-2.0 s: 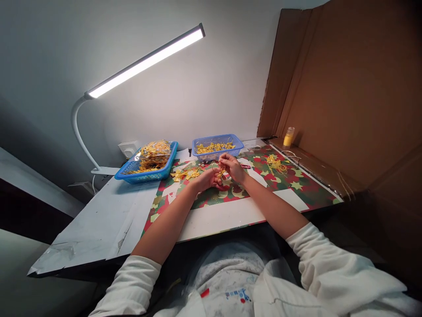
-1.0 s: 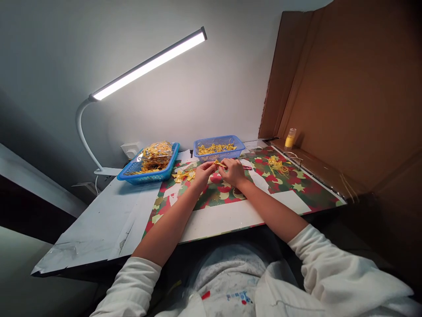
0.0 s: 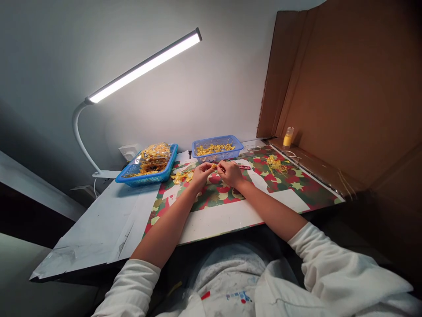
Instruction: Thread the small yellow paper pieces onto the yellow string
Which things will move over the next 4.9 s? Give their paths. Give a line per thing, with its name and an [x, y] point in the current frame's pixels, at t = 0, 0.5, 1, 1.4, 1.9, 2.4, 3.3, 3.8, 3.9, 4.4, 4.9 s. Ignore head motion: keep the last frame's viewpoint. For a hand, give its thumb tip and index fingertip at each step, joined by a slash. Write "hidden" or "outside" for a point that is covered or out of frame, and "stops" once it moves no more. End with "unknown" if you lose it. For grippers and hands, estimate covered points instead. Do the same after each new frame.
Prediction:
yellow string with yellow paper pieces: [214, 166] [215, 165] [214, 167] [214, 167] [214, 167] [215, 168] [215, 167] [214, 168] [211, 170] [209, 170] [193, 160]
left hand: [218, 167]/[216, 168] [216, 167]/[214, 167] [214, 169]/[216, 169] [215, 168]/[216, 169] [215, 169]/[215, 171] [215, 169]/[215, 171] [215, 170]/[213, 171] [217, 167]/[213, 171] [215, 166]/[212, 171] [212, 166]/[210, 170] [186, 156]/[189, 161]
right hand: [218, 167]/[219, 171] [219, 169]/[222, 172] [218, 169]/[221, 173] [218, 168]/[221, 173] [218, 167]/[221, 173] [218, 168]/[220, 173] [220, 170]/[223, 172] [226, 165]/[231, 166] [234, 164]/[240, 163] [240, 162]/[242, 161] [249, 155]/[252, 158]

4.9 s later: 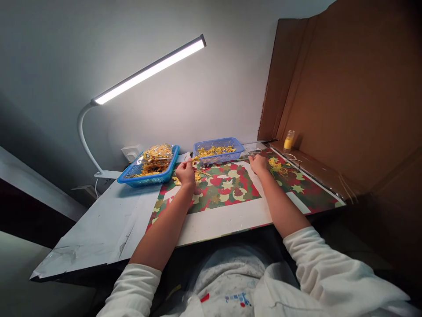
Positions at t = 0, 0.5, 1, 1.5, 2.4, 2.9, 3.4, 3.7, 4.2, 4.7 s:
yellow string with yellow paper pieces: [194, 161] [187, 158] [187, 157] [206, 164] [210, 162] [212, 159] [212, 160] [212, 160] [210, 161] [210, 164]
left hand: [188, 157]/[190, 162] [181, 156]/[184, 161] [182, 154]/[184, 160] [204, 160]/[203, 167] [208, 161]/[208, 164] [209, 160]/[209, 163] [210, 161]/[209, 164] [209, 161]/[209, 164] [207, 160]/[207, 166] [208, 161]/[206, 166]
right hand: [250, 157]/[253, 160] [245, 162]/[248, 162] [260, 152]/[259, 150] [222, 166]/[224, 161] [217, 169]/[219, 164] [217, 168]/[219, 164] [218, 167]/[220, 165] [217, 167]/[220, 165] [220, 163]/[222, 162] [222, 159]/[218, 171]

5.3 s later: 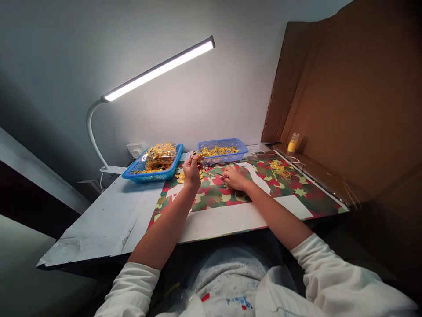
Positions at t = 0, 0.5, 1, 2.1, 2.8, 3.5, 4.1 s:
yellow string with yellow paper pieces: [199, 158] [218, 161] [223, 165] hidden hidden hidden hidden
red-handled thread snips: [224, 179] [216, 185] stops
left hand: [197, 155]/[198, 158] [216, 160]/[215, 162] [221, 168]/[220, 168] [215, 174]/[215, 173] [196, 169]/[201, 168] [215, 188]/[215, 186] [214, 190]/[212, 187]
right hand: [222, 177]/[225, 181] [220, 171]/[224, 167] [224, 167]/[224, 167] unknown

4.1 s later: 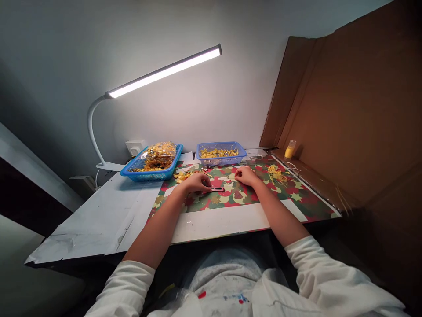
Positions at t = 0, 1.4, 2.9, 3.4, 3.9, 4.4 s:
left hand: [213, 191]/[211, 188] [222, 176]/[220, 182] [223, 171]/[223, 175] [217, 166]/[217, 168] [223, 175]/[221, 179] [222, 171]/[220, 178]
right hand: [236, 178]/[235, 178] [222, 176]/[225, 179] [222, 172]/[223, 178] [220, 177]/[221, 182] [219, 174]/[216, 176] [225, 168]/[225, 170]

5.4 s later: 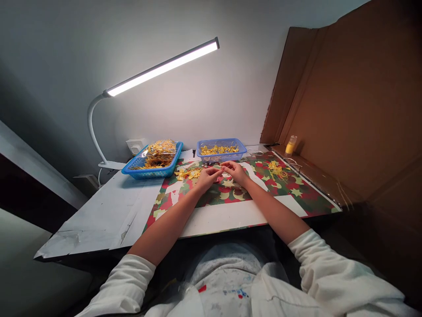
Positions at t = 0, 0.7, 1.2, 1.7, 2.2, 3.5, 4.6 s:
right hand: [222, 168]/[221, 168] [220, 172]/[223, 175] [220, 172]/[223, 174] [219, 171]/[220, 173] [220, 171]/[220, 174] [218, 176]/[219, 175] [221, 175]/[222, 178]

